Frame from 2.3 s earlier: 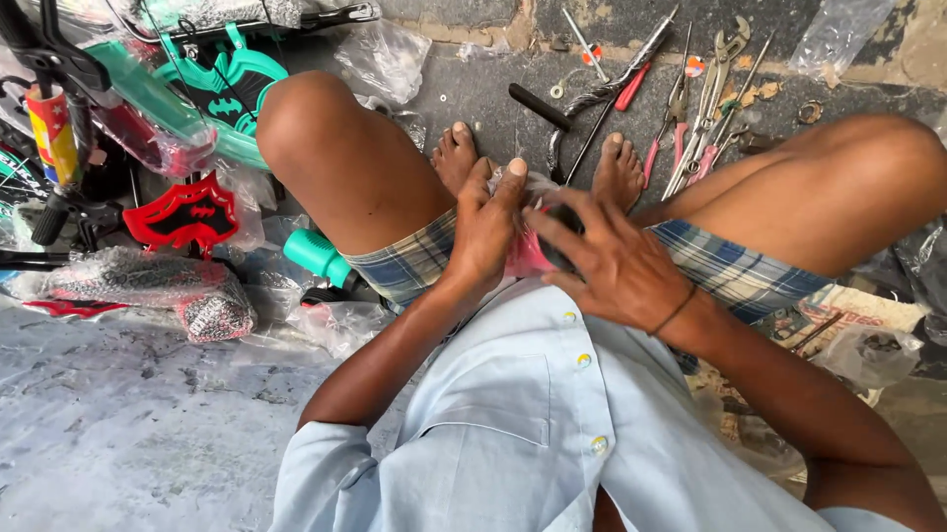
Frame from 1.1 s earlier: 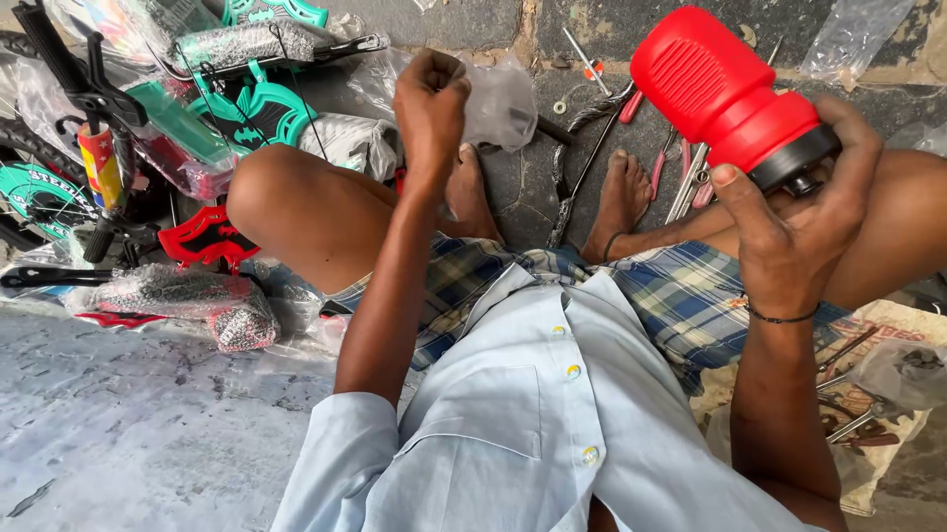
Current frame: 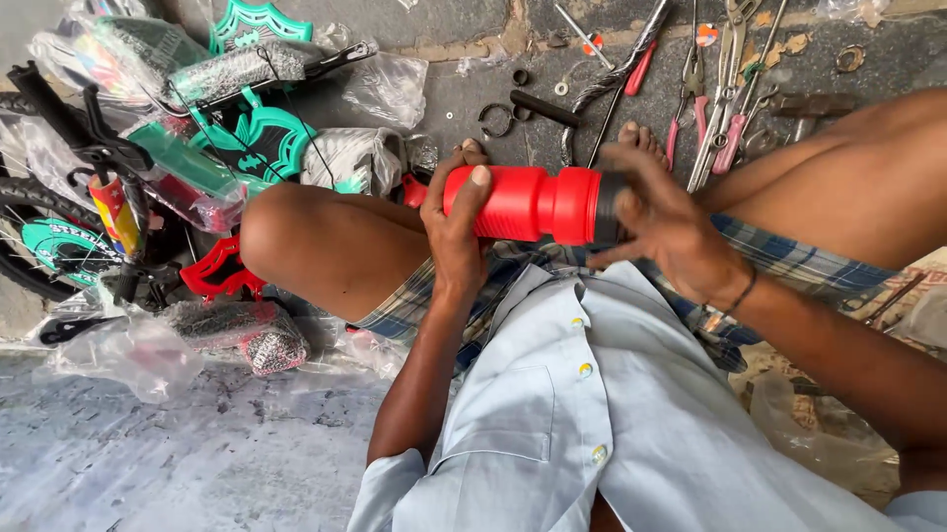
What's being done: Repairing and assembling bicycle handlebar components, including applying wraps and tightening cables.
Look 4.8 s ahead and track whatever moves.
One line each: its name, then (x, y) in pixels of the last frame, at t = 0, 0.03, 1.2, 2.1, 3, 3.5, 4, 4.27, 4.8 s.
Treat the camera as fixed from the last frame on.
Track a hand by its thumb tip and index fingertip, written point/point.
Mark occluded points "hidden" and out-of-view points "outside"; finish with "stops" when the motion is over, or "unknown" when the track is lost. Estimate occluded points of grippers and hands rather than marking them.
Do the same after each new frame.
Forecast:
red plastic water bottle: (525, 204) (526, 205) (469, 94) (510, 223) (513, 234) (555, 244) (175, 269) (271, 349) hidden
black bottle cap: (610, 208) (610, 210) (701, 29) (603, 211) (610, 220) hidden hidden hidden hidden
left hand: (477, 174)/(481, 160) (479, 172)/(483, 158) (492, 88)/(459, 62) (467, 182)/(476, 195) (469, 205)/(469, 202) (557, 239)/(514, 195) (204, 225)/(128, 214) (276, 323)/(237, 308) (215, 263)/(198, 258)
right hand: (586, 258)/(621, 140) (587, 250)/(611, 147) (665, 58)/outside (592, 260)/(596, 179) (633, 235)/(627, 170) (678, 176)/(650, 141) (556, 127)/(569, 100) (578, 111)/(591, 61) (565, 153)/(577, 125)

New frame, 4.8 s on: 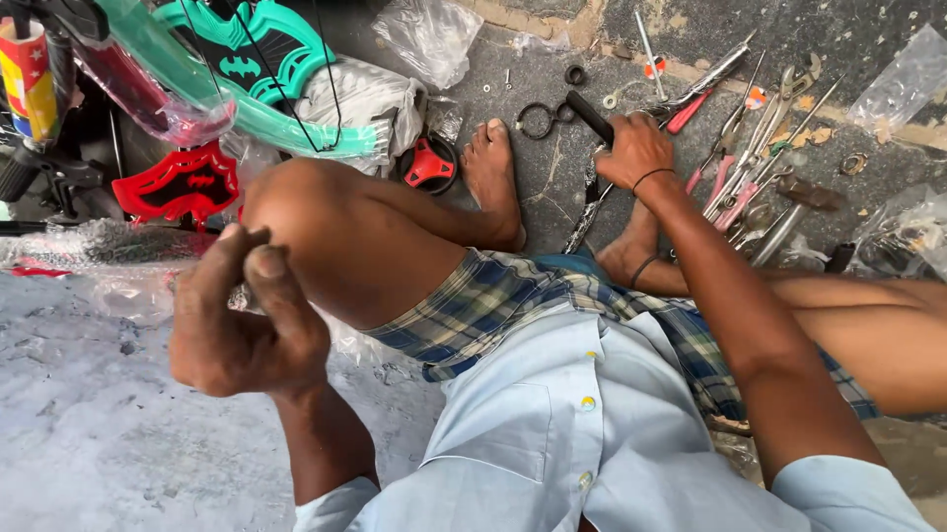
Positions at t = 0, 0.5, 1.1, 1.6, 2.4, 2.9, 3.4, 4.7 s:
black double-ring clamp bracket: (543, 118) (546, 132) (551, 154) (562, 180) (604, 10) outside outside (789, 1)
small black spacer ring: (576, 75) (576, 75) (576, 75) (576, 75) (576, 75) (699, 33) outside outside
left hand: (243, 236)/(219, 226) (536, 133)/(541, 102) (553, 176)/(551, 167) (567, 168)/(570, 138) (627, 27)/(604, 13) outside (707, 11)/outside (792, 16)/outside
right hand: (597, 153)/(617, 126) (622, 99)/(626, 91) (611, 71)/(609, 68) (901, 72)/(903, 82) (678, 80)/(677, 50) outside (805, 8)/outside (827, 70)/(825, 73)

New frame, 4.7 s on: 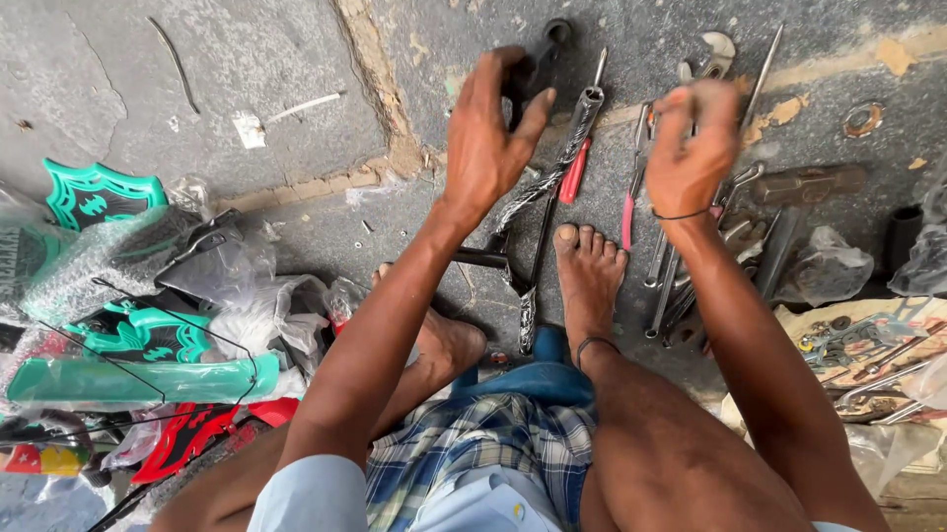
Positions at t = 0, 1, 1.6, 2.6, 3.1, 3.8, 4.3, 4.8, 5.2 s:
black double-ring clamp bracket: (530, 80) (535, 56) (533, 53) (546, 51) (555, 55) hidden hidden hidden (583, 36)
thin metal nail: hidden (632, 58) (616, 52) (589, 42) (588, 47) stops
left hand: (547, 94)/(518, 56) (539, 80)/(536, 41) (534, 76)/(529, 43) (549, 73)/(546, 34) (577, 65)/(552, 8) (575, 58)/(588, 24) (587, 51)/(596, 34) (594, 47)/(594, 31) (589, 49)/(586, 32)
right hand: (672, 90)/(673, 93) (651, 74)/(654, 58) (625, 60)/(630, 52) (616, 49)/(618, 39) (588, 52)/(589, 39) outside/(931, 118) (634, 226)/(656, 206) (724, 287)/(746, 278) (658, 240)/(668, 233)

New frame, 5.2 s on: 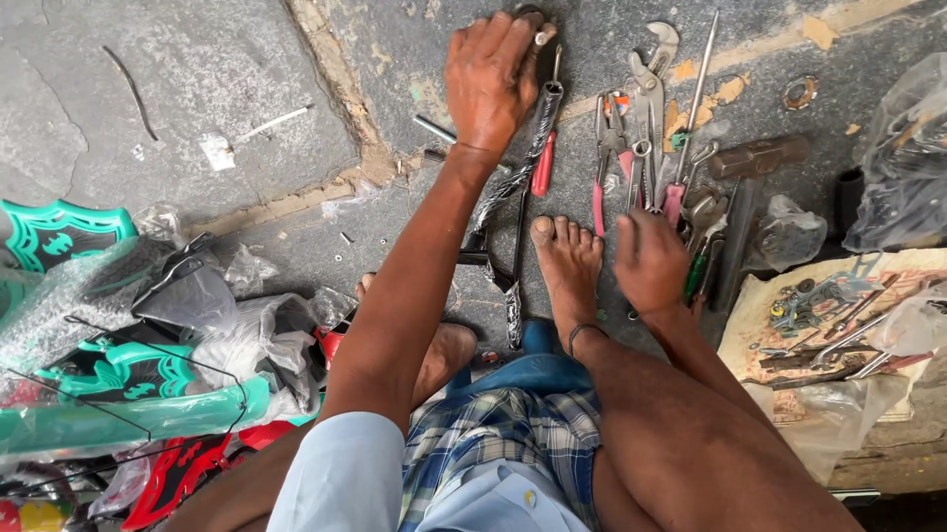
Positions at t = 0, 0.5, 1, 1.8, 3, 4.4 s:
pink-handled pliers: (611, 160) (680, 171) (580, 101) (632, 108) (564, 86) (557, 74)
right hand: (623, 220)/(631, 213) (691, 211)/(679, 180) (565, 160)/(571, 137) (580, 170)/(581, 164) (564, 141)/(573, 131) (562, 136)/(575, 119)

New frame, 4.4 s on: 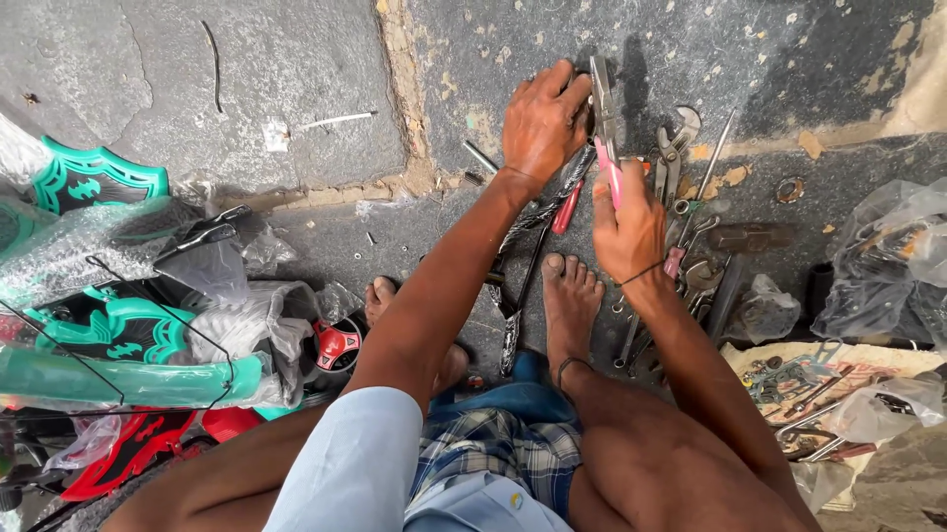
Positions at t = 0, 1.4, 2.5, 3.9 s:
black double-ring clamp bracket: (583, 89) (530, 168) outside outside
pink-handled pliers: (605, 133) (686, 224) (566, 426) (518, 523)
left hand: (585, 105)/(586, 86) (507, 148)/(541, 116) unknown
right hand: (601, 185)/(614, 173) (660, 271)/(659, 248) (675, 468)/(675, 493) outside

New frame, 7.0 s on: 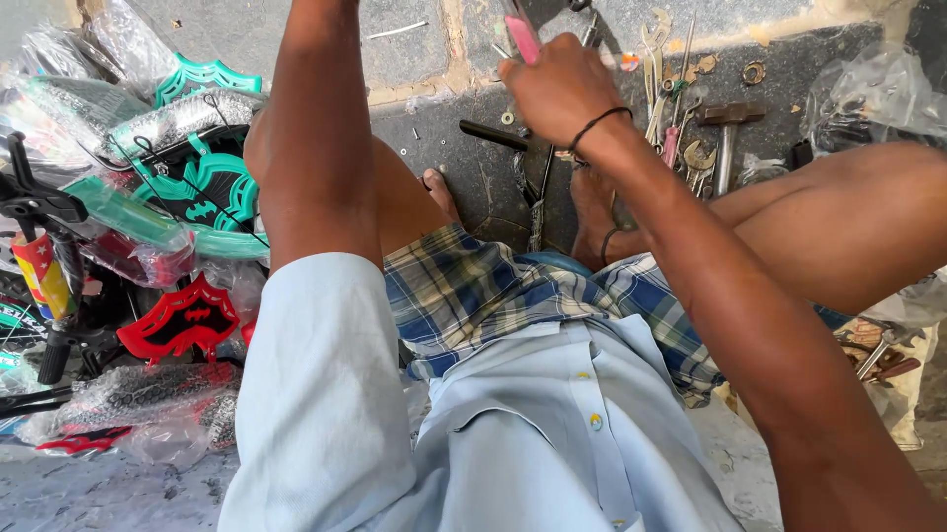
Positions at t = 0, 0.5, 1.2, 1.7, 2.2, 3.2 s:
black double-ring clamp bracket: hidden hidden (540, 69) outside outside outside
small black spacer ring: (578, 27) (578, 27) (578, 27) (578, 27) (578, 27) outside
pink-handled pliers: (521, 33) (565, 56) (628, 144) (563, 81) stops
right hand: (505, 66)/(537, 92) (533, 81)/(536, 134) (613, 165)/(633, 177) (602, 129)/(619, 113) (401, 166)/(402, 148) outside

